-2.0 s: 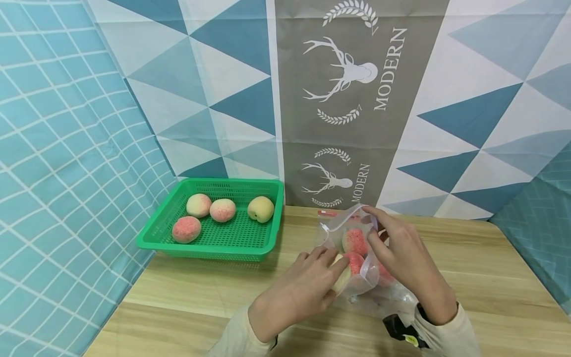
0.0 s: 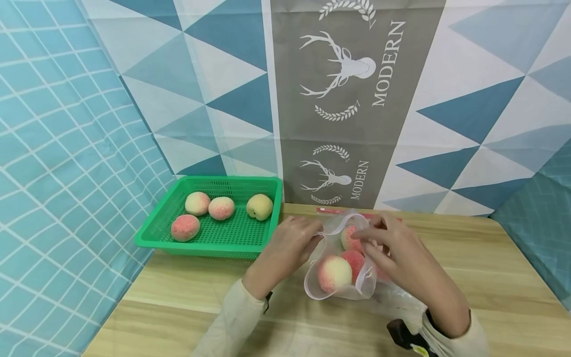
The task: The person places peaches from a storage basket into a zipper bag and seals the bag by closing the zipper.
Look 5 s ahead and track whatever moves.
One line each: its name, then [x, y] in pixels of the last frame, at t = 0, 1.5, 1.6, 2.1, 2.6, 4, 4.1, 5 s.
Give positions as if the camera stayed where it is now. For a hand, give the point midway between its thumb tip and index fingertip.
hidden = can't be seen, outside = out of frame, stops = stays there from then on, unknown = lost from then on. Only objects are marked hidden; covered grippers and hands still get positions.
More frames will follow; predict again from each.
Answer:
clear zipper bag with lilac seal: [348, 260] [363, 253] [365, 251] [380, 239] [385, 230] [366, 286] [358, 285] [352, 284]
pink and cream peach: [335, 275] [352, 261] [352, 257] [364, 239] [356, 220] [323, 294] [319, 297] [310, 296]
left hand: [317, 236] [310, 226] [311, 224] [324, 203] [327, 186] [300, 243] [298, 245] [292, 245]
right hand: [353, 246] [396, 280] [399, 273] [427, 242] [458, 218] [440, 247] [407, 252] [290, 241]

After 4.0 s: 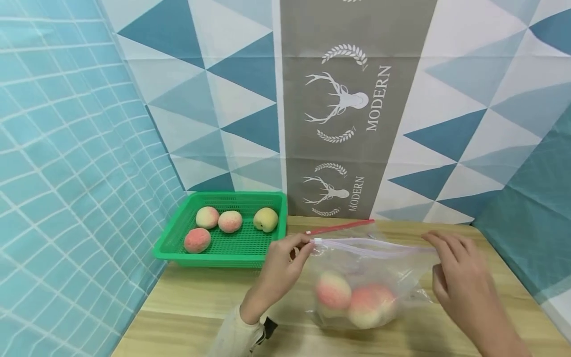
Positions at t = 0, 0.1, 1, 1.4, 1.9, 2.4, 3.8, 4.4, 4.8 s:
clear zipper bag with lilac seal: [368, 283] [361, 282] [356, 281] [357, 281] [357, 284] [356, 285] [357, 285] [362, 285] [364, 285]
right hand: [425, 249] [399, 253] [303, 247] [314, 247] [320, 249] [330, 252] [372, 256] [406, 259] [438, 265]

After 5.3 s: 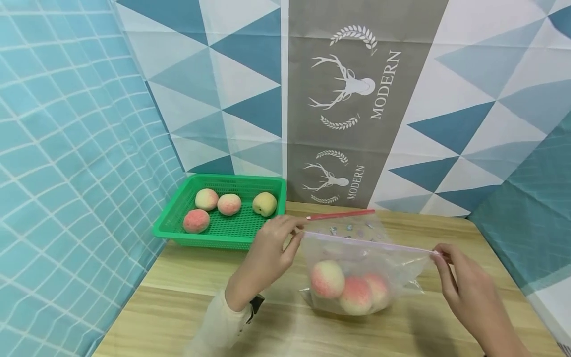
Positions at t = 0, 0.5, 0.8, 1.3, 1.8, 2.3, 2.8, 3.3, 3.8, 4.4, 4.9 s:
clear zipper bag with lilac seal: [360, 275] [356, 281] [360, 284] [360, 279] [328, 260] [325, 235] [336, 216] [330, 197] stops
printed zipper bag with red seal: [348, 228] [348, 228] [348, 228] [348, 228] [371, 252] [395, 278] [413, 289] [415, 291] [414, 292] [412, 294] [403, 294]
pink and cream peach: [327, 280] [338, 287] [345, 291] [350, 287] [322, 277] [320, 254] [325, 226] [317, 208] [314, 202] [318, 197] [307, 201]
left hand: [303, 232] [343, 259] [344, 256] [352, 248] [324, 226] [324, 204] [330, 184] [319, 162] [320, 157] [319, 203] [289, 228]
right hand: [432, 256] [418, 252] [418, 244] [371, 246] unknown

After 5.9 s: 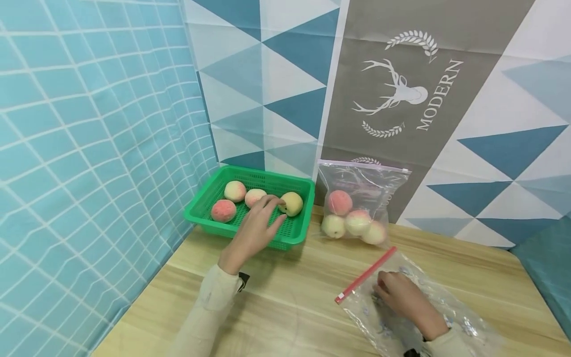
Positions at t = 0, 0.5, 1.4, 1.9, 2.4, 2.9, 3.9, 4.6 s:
printed zipper bag with red seal: [412, 312] [409, 309] [386, 295] [377, 277] [376, 290] [367, 302] [365, 284] [365, 291]
left hand: [281, 212] [284, 215] [297, 223] [339, 261] [331, 286] [329, 294] [329, 281] [321, 282]
right hand: [374, 294] [347, 287] [370, 271] [351, 266] [338, 288] [357, 299] [371, 280] [378, 277]

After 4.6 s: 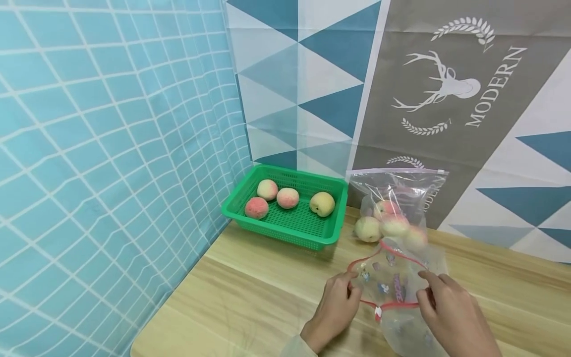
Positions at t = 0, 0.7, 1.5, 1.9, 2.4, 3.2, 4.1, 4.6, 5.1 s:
printed zipper bag with red seal: [403, 297] [414, 295] [412, 305] [419, 305] [425, 305] [427, 310] stops
yellow peach with red blush: [322, 204] [322, 204] [322, 204] [322, 204] [322, 204] [322, 206] [318, 214] [321, 216] [324, 203]
left hand: [354, 284] [374, 305] [360, 264] [331, 228] [320, 208] [321, 207] [318, 210] [320, 214] [323, 202]
right hand: [419, 284] [414, 287] [400, 287] [401, 285] stops

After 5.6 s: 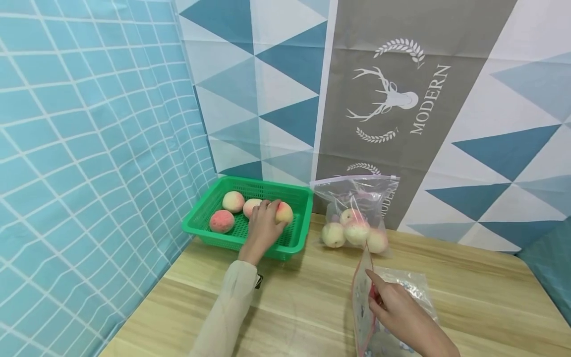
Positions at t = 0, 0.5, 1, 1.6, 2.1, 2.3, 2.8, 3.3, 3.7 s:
yellow peach with red blush: [282, 214] [280, 218] [285, 218] [288, 219] [293, 218] [297, 219] [307, 219] [327, 224] [349, 236]
left hand: [280, 212] [277, 217] [282, 216] [285, 217] [290, 217] [294, 217] [305, 218] [325, 225] [344, 238]

